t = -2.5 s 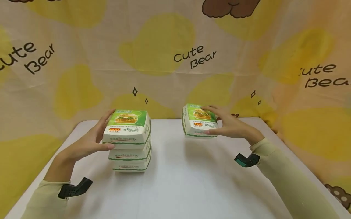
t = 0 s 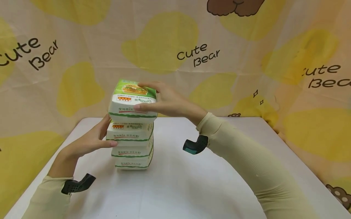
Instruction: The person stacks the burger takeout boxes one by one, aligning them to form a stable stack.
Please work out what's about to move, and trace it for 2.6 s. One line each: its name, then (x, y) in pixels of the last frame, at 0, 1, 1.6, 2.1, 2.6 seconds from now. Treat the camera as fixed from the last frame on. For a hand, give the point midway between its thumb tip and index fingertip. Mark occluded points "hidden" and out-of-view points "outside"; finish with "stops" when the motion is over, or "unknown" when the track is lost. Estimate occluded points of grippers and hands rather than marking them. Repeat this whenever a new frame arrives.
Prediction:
green and white burger box: (133, 101) (125, 105) stops
right hand: (134, 96) (127, 100) stops

